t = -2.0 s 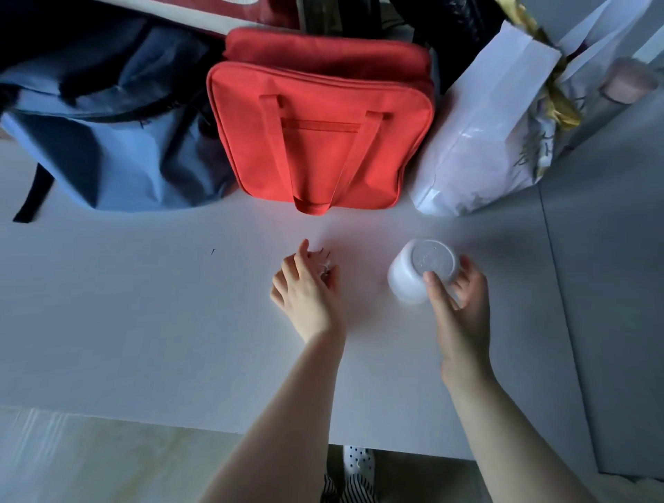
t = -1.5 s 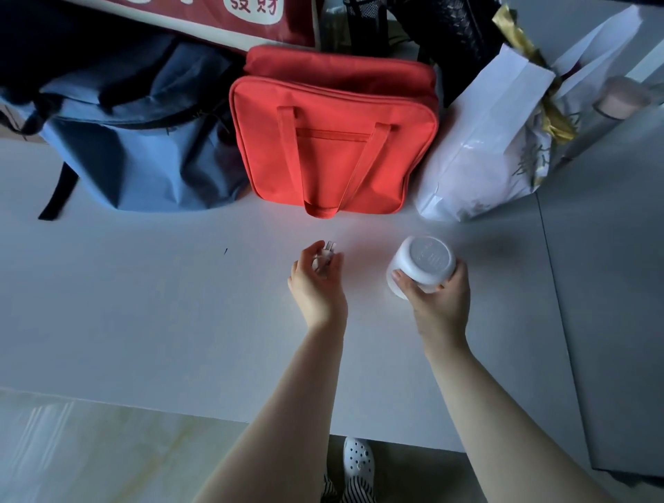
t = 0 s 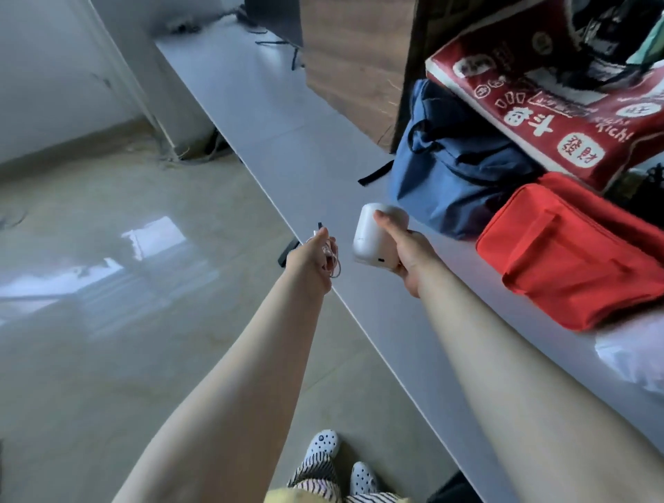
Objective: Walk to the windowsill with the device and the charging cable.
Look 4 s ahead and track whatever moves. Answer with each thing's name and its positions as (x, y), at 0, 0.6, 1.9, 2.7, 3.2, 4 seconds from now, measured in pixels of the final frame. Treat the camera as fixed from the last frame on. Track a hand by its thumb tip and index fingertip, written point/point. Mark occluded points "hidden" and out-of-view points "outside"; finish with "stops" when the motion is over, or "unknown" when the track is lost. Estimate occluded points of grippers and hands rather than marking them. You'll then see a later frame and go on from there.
white cylindrical device: (379, 235) (226, 214) (97, 98) (25, 78) (8, 57) outside
white charging cable with plug adapter: (329, 257) (188, 252) (68, 135) (0, 105) outside outside
left hand: (325, 229)/(327, 238) (175, 230)/(179, 236) (54, 119)/(60, 123) outside outside outside
right hand: (376, 211)/(381, 228) (208, 192)/(227, 210) (76, 79)/(100, 96) (3, 60)/(29, 77) outside/(17, 59) outside/(3, 28)

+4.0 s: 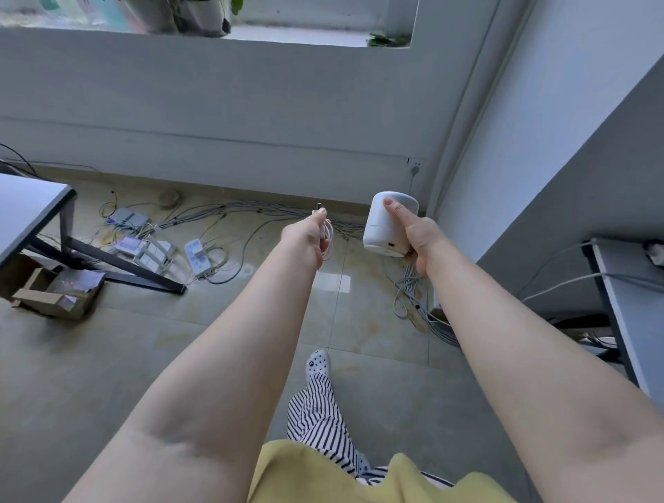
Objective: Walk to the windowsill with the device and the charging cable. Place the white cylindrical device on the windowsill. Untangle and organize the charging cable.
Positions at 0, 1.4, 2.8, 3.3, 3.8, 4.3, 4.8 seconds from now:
white cylindrical device: (390, 223) (330, 45) outside outside stops
white charging cable with plug adapter: (326, 234) (295, 78) (273, 12) (272, 17) (275, 21) (278, 23) (277, 7)
left hand: (325, 210)/(321, 218) (293, 63)/(294, 68) (276, 3)/(271, 2) (275, 10)/(270, 9) (277, 8)/(275, 13) (277, 6)/(279, 19) outside/(283, 5)
right hand: (383, 198)/(392, 218) (326, 31)/(335, 58) outside (296, 12)/(311, 3) (299, 15)/(313, 5) (299, 7)/outside outside

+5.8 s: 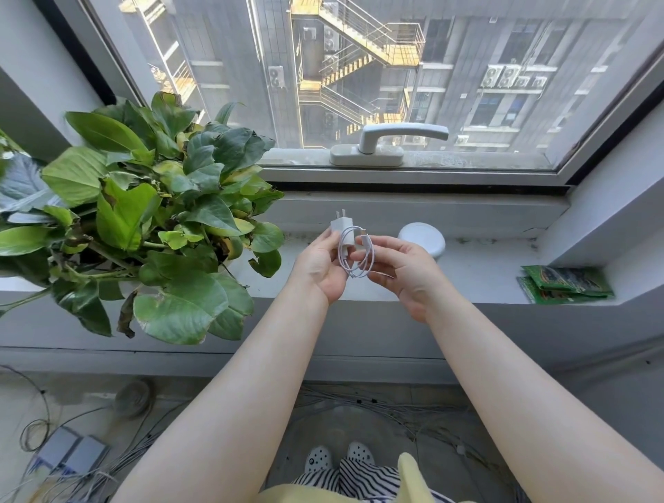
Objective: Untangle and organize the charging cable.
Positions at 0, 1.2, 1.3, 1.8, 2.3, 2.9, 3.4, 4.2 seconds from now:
white charging cable with plug adapter: (352, 247) (348, 248) (354, 250) (339, 252) (340, 258) (336, 254) (335, 250) (338, 265)
left hand: (341, 235)/(345, 228) (316, 220)/(324, 220) (325, 221)/(331, 219) (323, 236)/(319, 232) (326, 246)/(322, 247) (318, 238)/(317, 239) (299, 239)/(302, 238) (322, 247)/(319, 249)
right hand: (362, 252)/(354, 240) (428, 217)/(426, 221) (410, 221)/(406, 224) (371, 246)/(365, 239) (367, 255)/(364, 250) (360, 255)/(356, 245) (393, 229)/(389, 212) (366, 266)/(361, 251)

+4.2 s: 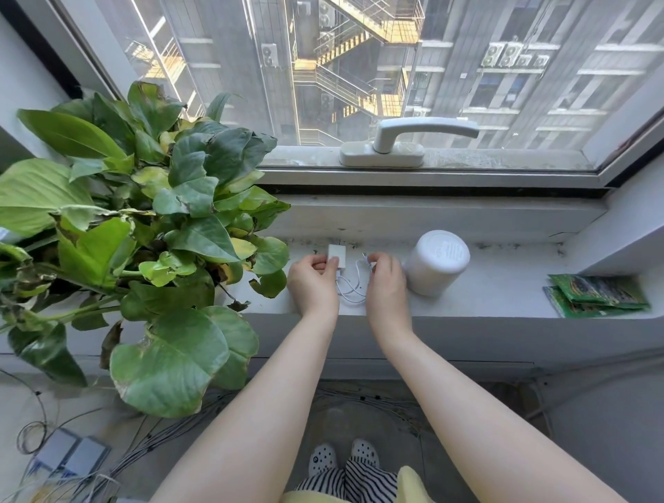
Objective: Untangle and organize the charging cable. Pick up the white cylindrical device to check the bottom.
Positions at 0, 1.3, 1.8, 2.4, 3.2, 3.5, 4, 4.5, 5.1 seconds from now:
left hand: (331, 257)/(326, 258) (336, 261)/(329, 261) (430, 238)/(420, 224) (437, 260)/(425, 238) (453, 257)/(432, 232) (451, 247)/(424, 238) (454, 251)/(421, 238) (443, 260)/(421, 235) (451, 273)/(405, 230)
right hand: (379, 277)/(372, 260) (380, 283)/(370, 265) (470, 246)/(481, 224) (453, 255)/(443, 239) (462, 243)/(443, 236) (458, 240)/(437, 247) (457, 243)/(435, 253) (465, 237)/(426, 257) (463, 255)/(428, 256)

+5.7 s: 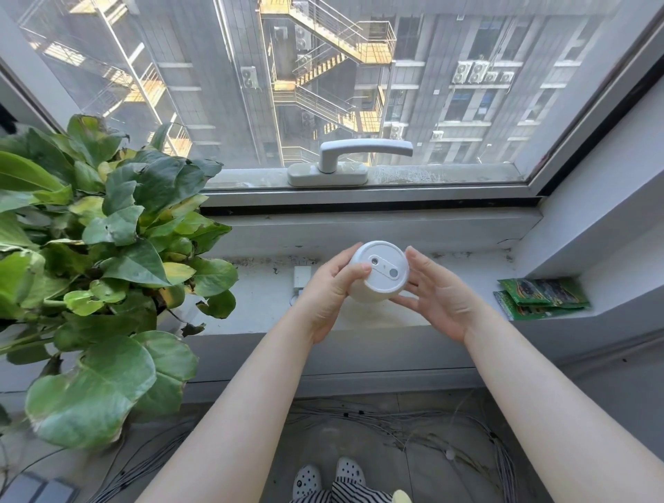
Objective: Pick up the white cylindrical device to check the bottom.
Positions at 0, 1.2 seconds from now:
left hand: (375, 271)/(384, 253) (359, 257)/(358, 251)
right hand: (402, 251)/(378, 257) (389, 264)/(379, 271)

